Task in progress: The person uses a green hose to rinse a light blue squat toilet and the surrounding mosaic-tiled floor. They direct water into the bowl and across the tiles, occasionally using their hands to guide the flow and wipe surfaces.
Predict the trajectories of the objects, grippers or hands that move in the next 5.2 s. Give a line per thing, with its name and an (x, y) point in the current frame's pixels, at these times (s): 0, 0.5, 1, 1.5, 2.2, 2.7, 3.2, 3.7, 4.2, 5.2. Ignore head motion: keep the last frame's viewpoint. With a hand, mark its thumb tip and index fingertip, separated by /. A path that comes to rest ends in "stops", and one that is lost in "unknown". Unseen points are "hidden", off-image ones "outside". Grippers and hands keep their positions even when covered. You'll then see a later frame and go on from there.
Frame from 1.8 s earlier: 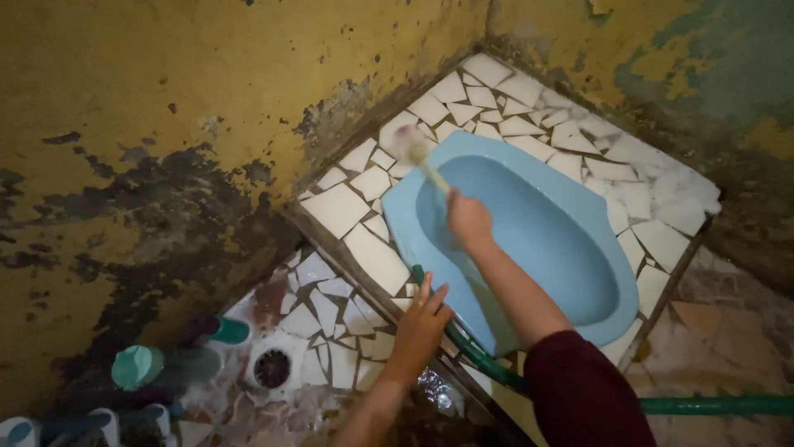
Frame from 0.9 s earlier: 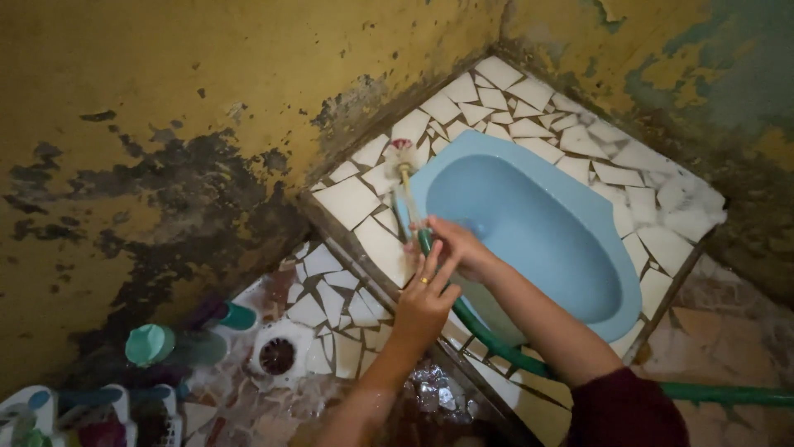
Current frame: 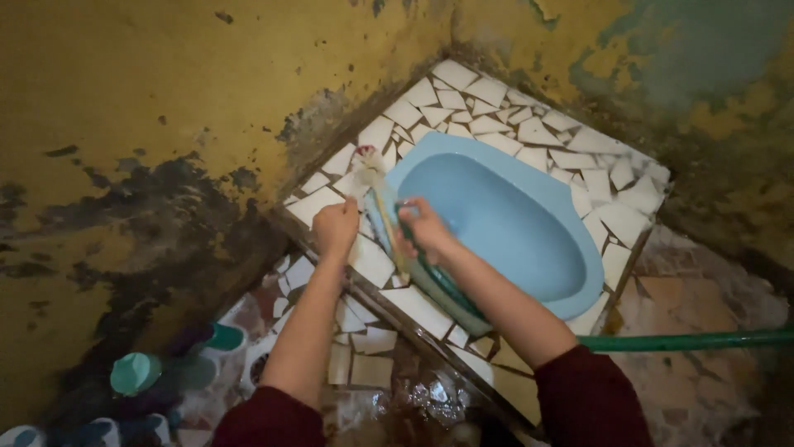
green hose: (589, 343) (616, 387) outside (659, 424) (678, 429) (665, 390) (667, 393) (687, 401) (668, 389) (674, 386)
left hand: (350, 203)/(356, 221) (342, 232)/(342, 208) (367, 278)/(366, 247) (381, 270)/(383, 237) (371, 263)/(372, 233) (377, 268)/(378, 235) (372, 270)/(373, 238) (365, 275)/(364, 240) (368, 276)/(369, 242) (372, 283)/(375, 249)
right hand: (401, 211)/(401, 203) (484, 196)/(482, 196) (600, 239)/(609, 237) (514, 250)/(518, 246) (582, 280)/(575, 279) (543, 247)/(535, 250) (538, 248)/(530, 251) (567, 284)/(558, 282) (512, 243)/(501, 254) (552, 227)/(552, 226)

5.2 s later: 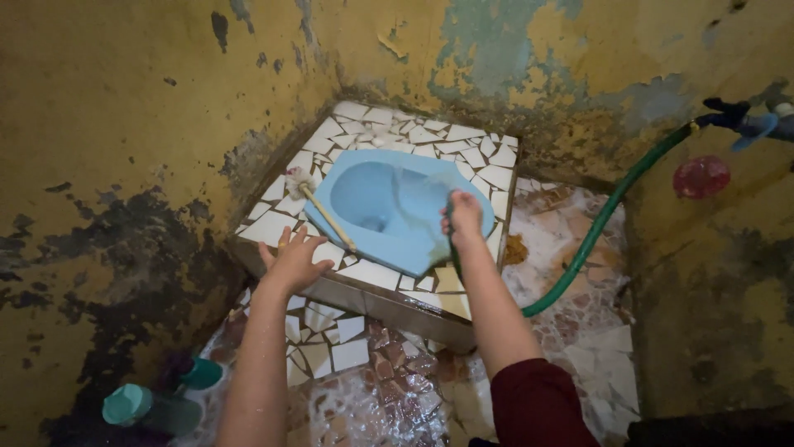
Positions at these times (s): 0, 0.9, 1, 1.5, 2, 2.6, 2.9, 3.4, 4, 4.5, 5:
green hose: (571, 273) (557, 281) (555, 269) (559, 265) (560, 267) (562, 266) (579, 263) (576, 261) (574, 262) (567, 261) (550, 250)
dark tap handle: (720, 104) (720, 104) (720, 104) (736, 111) (742, 112) (748, 116) (748, 116) (748, 116) hidden hidden hidden
left hand: (333, 263)/(327, 239) (467, 249)/(481, 257) (468, 246)/(482, 252) (468, 240)/(479, 245) (469, 239)/(479, 246) (461, 242)/(470, 250) (409, 290)/(406, 279) (321, 311)/(315, 311) (316, 300)/(309, 295) (344, 279)/(338, 263) (351, 285)/(346, 269)
right hand: (457, 192)/(458, 193) (591, 146)/(618, 134) (678, 135)/(741, 110) (707, 121)/(704, 130) (720, 126)/(713, 148) (439, 193)/(448, 172) (506, 185)/(509, 172) (497, 183)/(497, 174) (493, 186)/(490, 178) (461, 189)/(455, 184) (412, 187)/(407, 178)

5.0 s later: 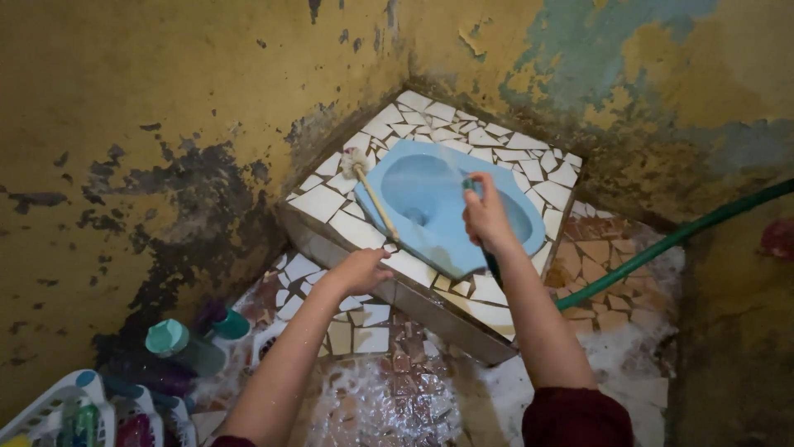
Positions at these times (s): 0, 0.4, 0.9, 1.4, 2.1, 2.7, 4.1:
green hose: (608, 281) (613, 291) (611, 290) (621, 299) (624, 297) (635, 287) (647, 286)
left hand: (392, 275)/(389, 258) (392, 279)/(388, 261) (398, 278)/(396, 254) (391, 272)/(389, 233) (384, 276)/(380, 232) (381, 279)/(377, 234) (390, 280)/(384, 237)
right hand: (472, 190)/(468, 180) (505, 191)/(503, 183) (512, 188)/(512, 179) (485, 198)/(484, 194) (517, 184)/(517, 178) (589, 195)/(599, 193) (579, 205)/(581, 201)

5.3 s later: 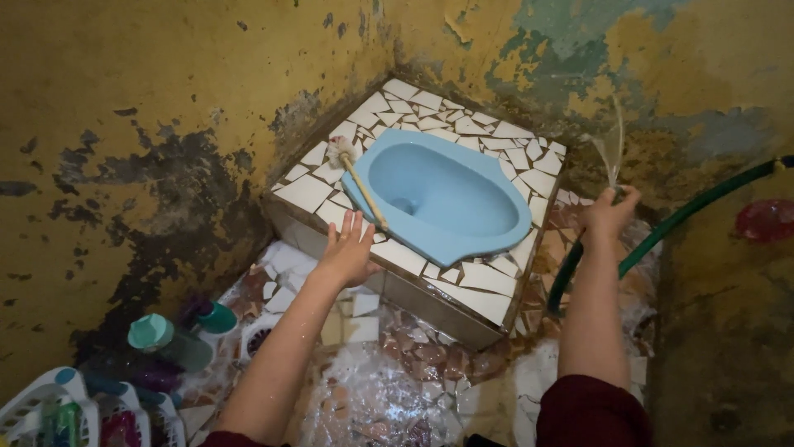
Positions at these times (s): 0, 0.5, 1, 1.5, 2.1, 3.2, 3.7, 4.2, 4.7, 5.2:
green hose: (639, 252) (643, 280) (656, 284) (657, 293) (672, 319) (659, 312) (607, 294) (583, 280) (595, 262) (618, 251)
left hand: (379, 270)/(371, 227) (377, 271)/(369, 226) (373, 268)/(366, 225) (371, 269)/(364, 226) (371, 268)/(364, 224) (370, 225)/(381, 210) (358, 223)/(365, 198) (301, 213)/(297, 177) (293, 211)/(288, 176) (313, 208)/(308, 174)
right hand: (608, 190)/(616, 191) (572, 214)/(579, 212) (576, 237)/(591, 235) (566, 249)/(578, 251) (545, 278)/(546, 278) (514, 278)/(521, 271) (445, 242)/(445, 239) (440, 200)/(439, 192) (505, 160)/(505, 152) (546, 161)/(547, 152)

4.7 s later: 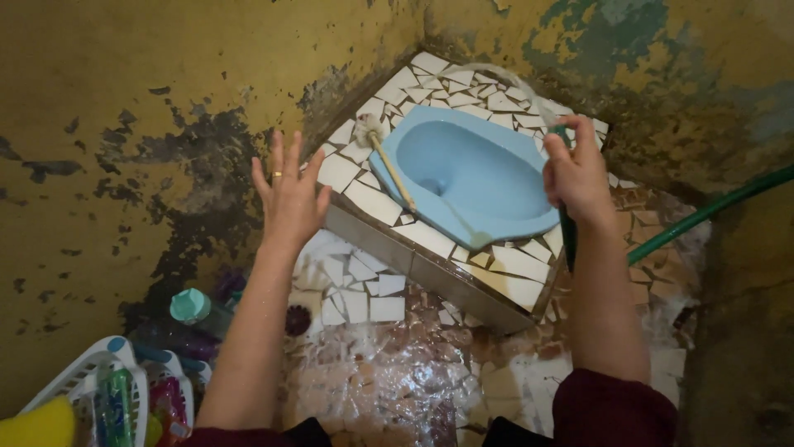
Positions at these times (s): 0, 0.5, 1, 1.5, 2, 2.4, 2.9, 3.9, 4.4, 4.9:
green hose: (648, 247) (674, 236) (716, 213) (661, 278) (631, 274) (699, 222) (623, 251) (587, 265) (576, 268) (579, 270)
left hand: (326, 189)/(321, 153) (346, 186)/(341, 151) (363, 186)/(361, 153) (396, 187)/(394, 155) (403, 191)/(404, 157) (379, 188)/(377, 157) (348, 198)/(342, 167) (375, 227)/(365, 195) (356, 214)/(362, 208) (327, 198)/(320, 192)
right hand: (551, 136)/(551, 127) (596, 138)/(597, 128) (653, 147)/(650, 139) (700, 194)/(696, 191) (679, 169)/(675, 165) (660, 129)/(663, 120) (484, 150)/(487, 139) (393, 239)/(392, 225) (395, 234)/(398, 217) (421, 201)/(425, 189)

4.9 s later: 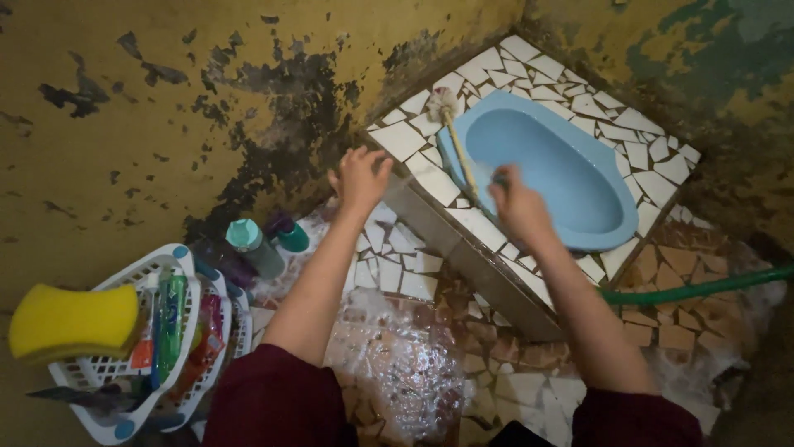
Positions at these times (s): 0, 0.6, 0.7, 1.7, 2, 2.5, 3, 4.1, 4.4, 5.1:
green hose: (645, 298) (700, 329) (709, 334) (682, 314) (676, 308) (704, 310) (699, 303) (746, 313) (744, 346) (743, 359)
left hand: (392, 163)/(385, 156) (389, 171)/(388, 160) (389, 171)/(389, 161) (456, 182)/(455, 174) (474, 191)/(476, 181) (474, 192)/(477, 183) (463, 189)/(466, 181) (432, 188)/(431, 182) (433, 192)/(433, 183) (432, 195)/(431, 187)
right hand: (488, 187)/(495, 176) (577, 189)/(582, 186) (593, 200)/(600, 197) outside outside/(786, 353) outside outside (723, 287)/(731, 293) (684, 283)/(699, 290) (677, 291)/(693, 294)

